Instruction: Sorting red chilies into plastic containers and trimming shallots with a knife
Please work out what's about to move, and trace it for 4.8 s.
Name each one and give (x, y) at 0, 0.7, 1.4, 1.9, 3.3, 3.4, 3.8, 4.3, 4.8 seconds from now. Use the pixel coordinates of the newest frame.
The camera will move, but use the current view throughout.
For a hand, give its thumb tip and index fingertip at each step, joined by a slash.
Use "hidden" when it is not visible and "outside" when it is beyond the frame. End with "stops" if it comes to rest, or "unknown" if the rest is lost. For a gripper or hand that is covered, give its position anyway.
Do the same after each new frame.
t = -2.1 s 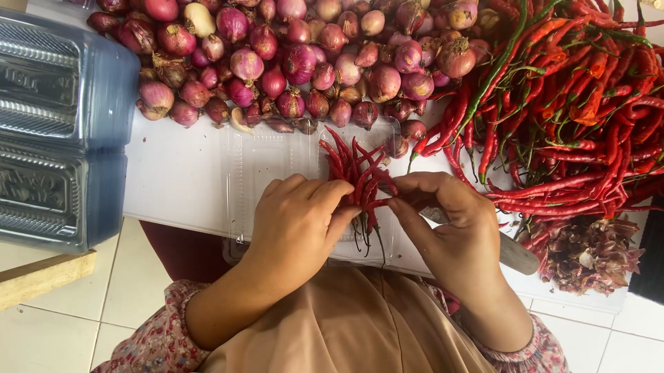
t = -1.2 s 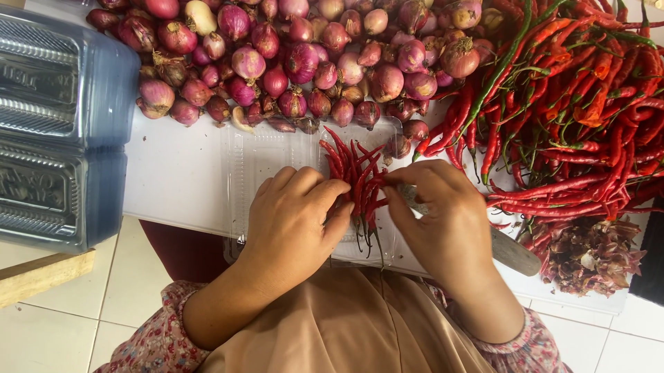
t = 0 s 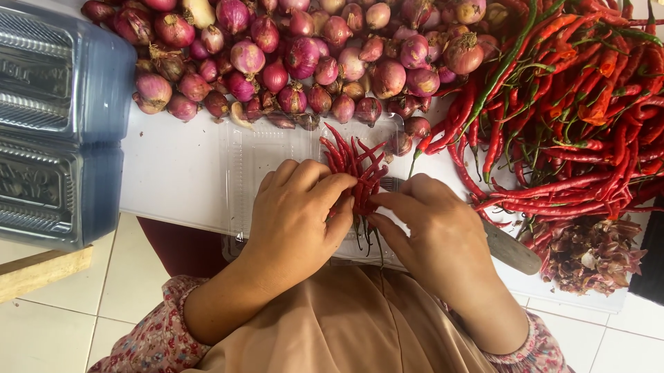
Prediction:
small hooked red chili: (366, 207) (352, 234) (352, 238) (352, 231) hidden hidden hidden (373, 236) (373, 236)
slender red chili: hidden hidden hidden hidden outside (639, 157) (645, 174) (449, 201) (380, 238)
left hand: (348, 199)/(352, 183) (329, 231)/(350, 220) (336, 229)/(331, 218) (335, 227)/(341, 221) (428, 226)/(428, 204) (426, 226)/(427, 206) (418, 229)/(419, 208) (387, 198)/(385, 184) (350, 216)/(370, 199)
right hand: (375, 219)/(375, 194) (375, 234)/(375, 224) (358, 238)/(360, 228) (367, 228)/(370, 227) (648, 178)/(653, 178) (624, 182)/(635, 193) (638, 214)/(639, 228) (468, 249)/(476, 243) (416, 266)/(413, 250)

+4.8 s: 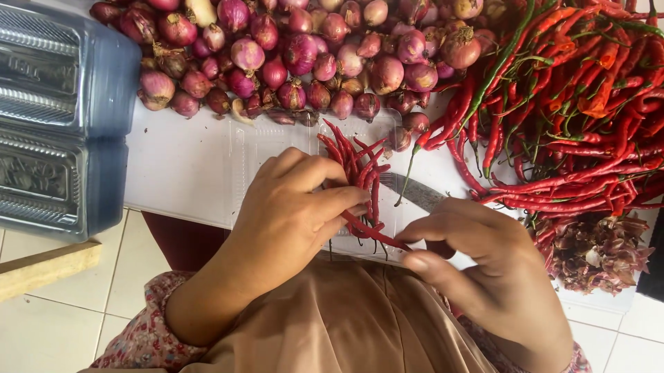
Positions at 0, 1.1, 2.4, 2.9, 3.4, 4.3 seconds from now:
slender red chili: (371, 232) (357, 187) hidden hidden hidden hidden
long red chili: hidden (484, 138) (498, 135) (502, 134) (390, 176) (346, 152)
left hand: (343, 211)/(362, 194) (349, 211)/(331, 213) (387, 223)/(391, 174) (384, 222)/(383, 175) (357, 191)/(358, 174) (354, 193)/(347, 184)
right hand: (404, 259)/(404, 244) (370, 186)/(376, 183) (502, 160)/(514, 152) (497, 180)/(502, 189) (373, 246)/(373, 244) (353, 247)/(361, 245)

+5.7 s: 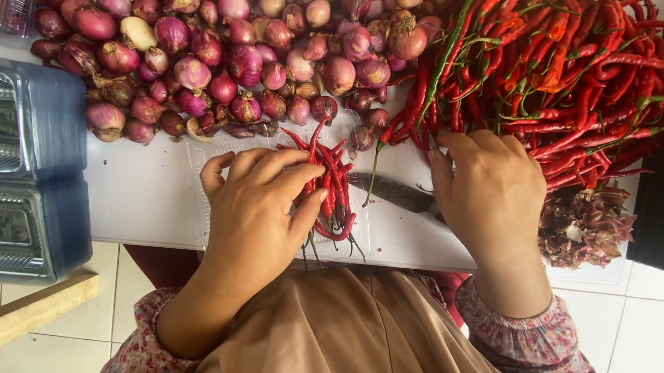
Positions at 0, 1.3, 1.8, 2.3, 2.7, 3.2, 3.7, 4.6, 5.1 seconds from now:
long bent red chili: (426, 135) (341, 158) (337, 156) (332, 163) (329, 143) (333, 155) (336, 168) stops
curved red chili: hidden hidden hidden hidden hidden hidden (425, 152) (412, 146) (405, 167)
left hand: (324, 189)/(322, 176) (313, 192)/(313, 174) (326, 200)/(350, 152) (320, 195)/(319, 161) (314, 189)/(309, 150) (333, 225)/(333, 146) (341, 213)/(328, 145) (336, 214)/(322, 152) (331, 214)/(320, 155)
right hand: (438, 154)/(443, 145) (330, 239)/(330, 228) (343, 226)/(336, 212) (337, 208)/(330, 187) (333, 180)/(331, 148) (339, 200)/(338, 164) (442, 158)/(440, 153) (414, 154)/(436, 144) (423, 198)/(441, 193)

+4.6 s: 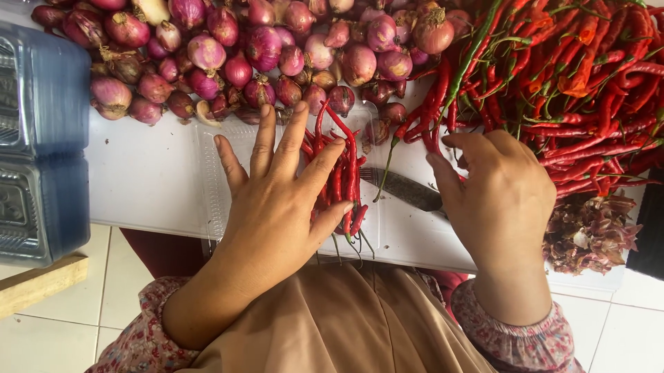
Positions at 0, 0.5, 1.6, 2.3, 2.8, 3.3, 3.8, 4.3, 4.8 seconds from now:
curved red chili: (430, 143) (421, 165) stops
wavy red chili: hidden hidden (500, 181) (500, 181) (514, 191) (507, 202) (494, 172) (527, 203) (508, 192)
left hand: (350, 208)/(340, 144) (344, 208)/(337, 147) (350, 212)/(347, 145) (357, 213)/(356, 150) (359, 212)/(357, 154) (347, 214)/(340, 155) (322, 210)/(310, 159) (386, 226)/(392, 171) (423, 238)/(436, 184)
right hand: (431, 152)/(453, 143) (437, 197)/(456, 193) (508, 180)/(511, 154) (536, 172)/(541, 168) (565, 194)/(576, 176) (549, 224)/(569, 204) (545, 196)/(566, 183) (582, 223)/(595, 210) (556, 188)/(575, 190)

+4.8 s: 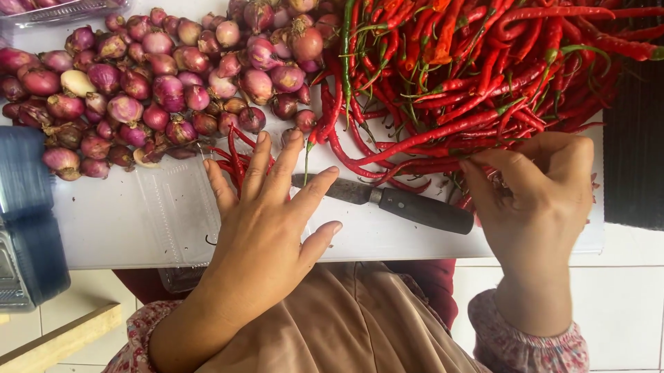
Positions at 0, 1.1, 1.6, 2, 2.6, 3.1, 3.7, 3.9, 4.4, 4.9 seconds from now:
wavy red chili: (425, 168) (421, 169) (424, 174) (327, 181) (249, 195) (261, 195) hidden hidden hidden hidden
tapered red chili: hidden hidden hidden hidden hidden hidden (446, 171) (453, 169) (447, 170) (370, 228)
left hand: (339, 228)/(335, 175) (304, 225)/(294, 175) (277, 222)/(259, 171) (242, 215)/(220, 170) (247, 213)/(241, 166) (260, 220)/(252, 170) (323, 220)/(317, 162) (352, 218)/(354, 163) (362, 222)/(370, 168) (253, 210)/(240, 161)
right hand: (472, 154)/(484, 152) (455, 169)/(461, 156) (477, 172)/(485, 157) (351, 238)/(353, 218) (276, 195)/(271, 181) (269, 206)/(268, 177) (497, 154)/(508, 140) (517, 152)/(511, 137) (503, 151)/(503, 140) (421, 245)/(415, 229)

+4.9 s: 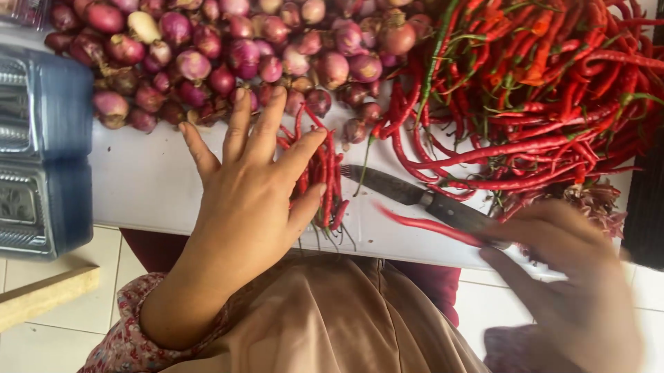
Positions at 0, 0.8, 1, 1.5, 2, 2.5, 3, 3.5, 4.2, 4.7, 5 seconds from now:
clear plastic clamshell container: (272, 181) (272, 181) (272, 181) (272, 181) (272, 181) (253, 184) (294, 180) (305, 184) (273, 200) (234, 196) (238, 186)
tapered red chili: (431, 226) (320, 186) (297, 180) (297, 175) (297, 175) (297, 175) hidden hidden hidden hidden hidden
left hand: (323, 190)/(320, 138) (285, 190)/(285, 153) (274, 188)/(291, 153) (291, 187)/(282, 142) (208, 176)/(174, 125) (166, 196)/(135, 123) (320, 251)/(293, 164) (267, 190)/(244, 166) (221, 212)/(201, 151) (190, 216)/(128, 151) (188, 231)/(181, 175)
right hand: (483, 250)/(480, 233) (345, 220)/(348, 211) (302, 212)/(306, 204) (327, 190)/(324, 176) (342, 204)/(349, 186) (364, 202)/(361, 186) (361, 205)/(360, 181) (345, 215)/(353, 196) (304, 240)/(307, 233) (273, 224)/(270, 197) (272, 219)/(272, 190)

